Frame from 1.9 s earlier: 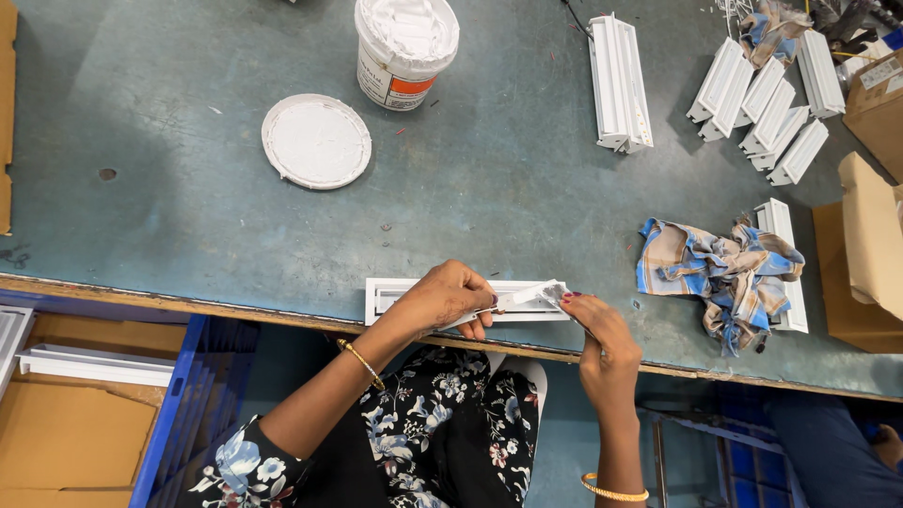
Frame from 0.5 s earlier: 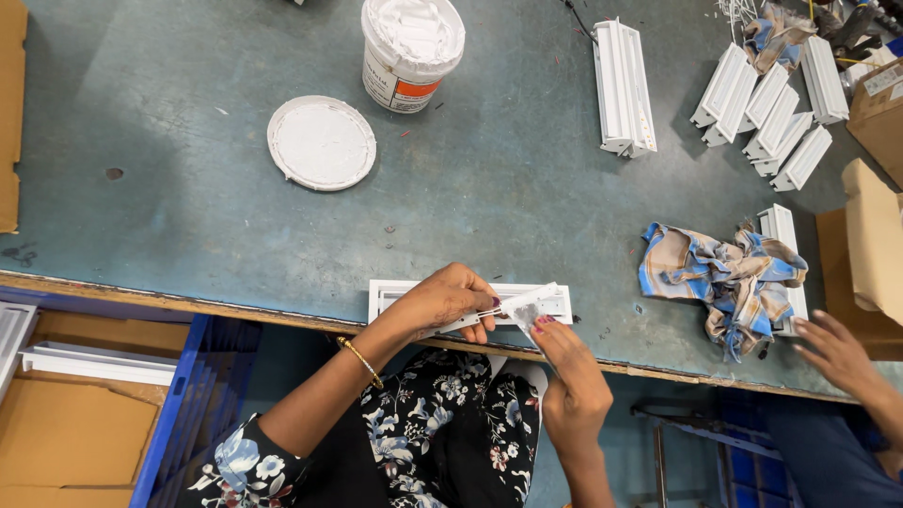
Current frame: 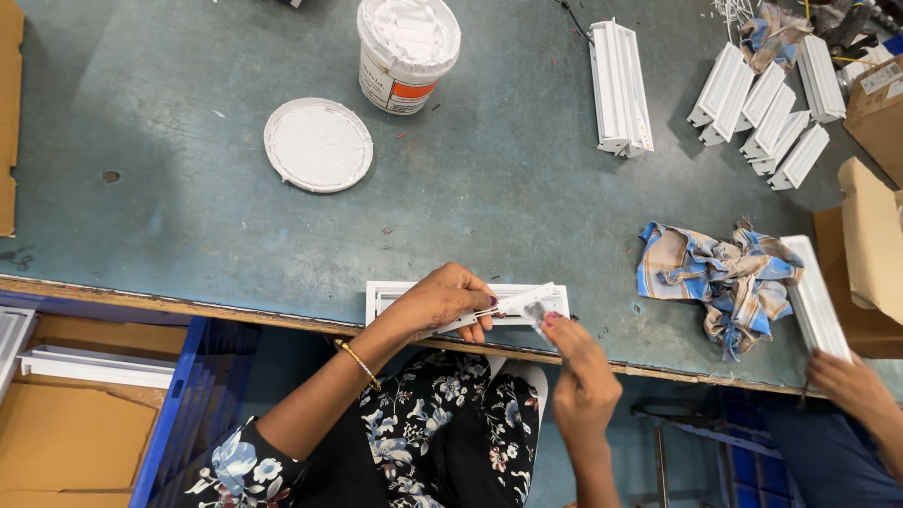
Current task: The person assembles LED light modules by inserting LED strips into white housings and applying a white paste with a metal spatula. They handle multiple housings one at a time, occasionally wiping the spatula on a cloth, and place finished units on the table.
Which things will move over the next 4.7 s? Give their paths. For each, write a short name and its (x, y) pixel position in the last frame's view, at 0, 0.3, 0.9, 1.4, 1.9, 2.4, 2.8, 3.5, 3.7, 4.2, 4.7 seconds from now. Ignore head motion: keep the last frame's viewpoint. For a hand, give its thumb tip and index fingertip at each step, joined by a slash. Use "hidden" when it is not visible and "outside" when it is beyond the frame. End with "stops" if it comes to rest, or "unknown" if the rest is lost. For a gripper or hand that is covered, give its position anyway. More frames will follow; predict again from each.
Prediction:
metal spatula: (540, 319) (545, 301) (555, 300) (555, 298) (542, 302) (529, 318) (605, 308) (600, 312) (600, 312) (578, 315) (529, 324)
right hand: (571, 354)/(552, 324) (572, 333)/(554, 308) (588, 331)/(568, 306) (586, 328)/(569, 305) (575, 333)/(557, 309) (557, 360)/(539, 327) (611, 324)/(610, 312) (612, 310)/(606, 301) (609, 310)/(603, 301) (589, 327)/(594, 316) (554, 360)/(539, 338)

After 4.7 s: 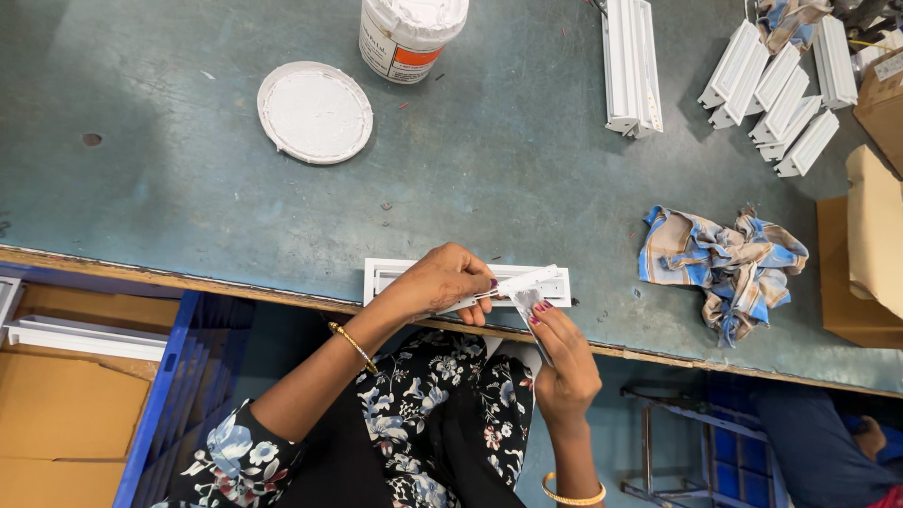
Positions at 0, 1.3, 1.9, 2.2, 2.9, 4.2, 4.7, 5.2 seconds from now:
metal spatula: (528, 306) (377, 144) stops
left hand: (491, 282)/(495, 293) (486, 280)/(489, 292) (492, 293)/(490, 300) (492, 303)/(488, 303) (494, 298)/(488, 290) (496, 297)/(493, 293) (490, 297)/(488, 299) (476, 313)/(489, 299)
right hand: (553, 343)/(539, 321) (534, 205)/(536, 215) (575, 269)/(565, 277) (571, 290)/(563, 293) (568, 306)/(562, 296) (566, 296)/(564, 290) (565, 296)/(569, 292) (575, 303)/(556, 293)

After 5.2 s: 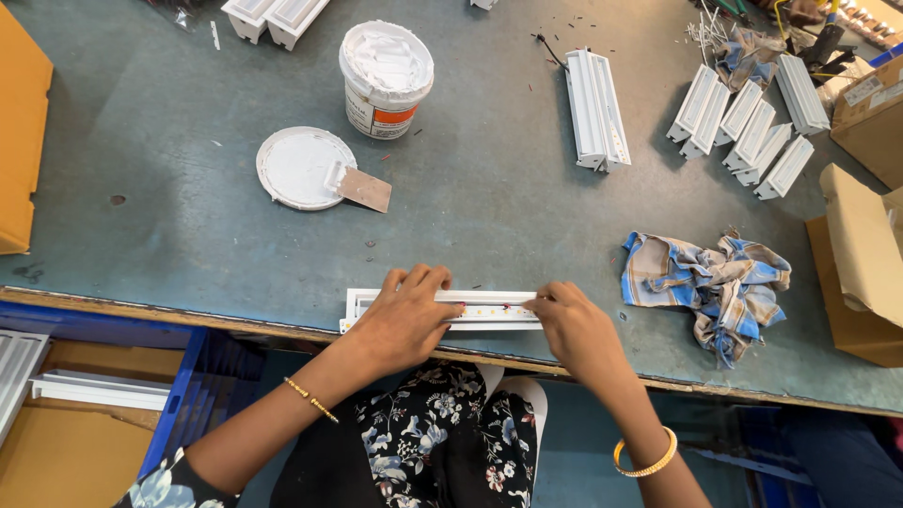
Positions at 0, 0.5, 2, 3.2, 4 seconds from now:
metal spatula: (360, 188) (360, 188) (353, 180) (342, 189) (342, 189)
white LED strip: (457, 313) (451, 310) (438, 307) (431, 312) (445, 330)
left hand: (445, 327)/(458, 313) (440, 333)/(459, 312) (426, 318)/(441, 308) (410, 324)/(435, 307) (426, 341)/(444, 328)
right hand: (541, 314)/(524, 305) (514, 317)/(472, 307) (357, 199)/(354, 155) (675, 275)/(714, 267) (523, 393)/(531, 395)

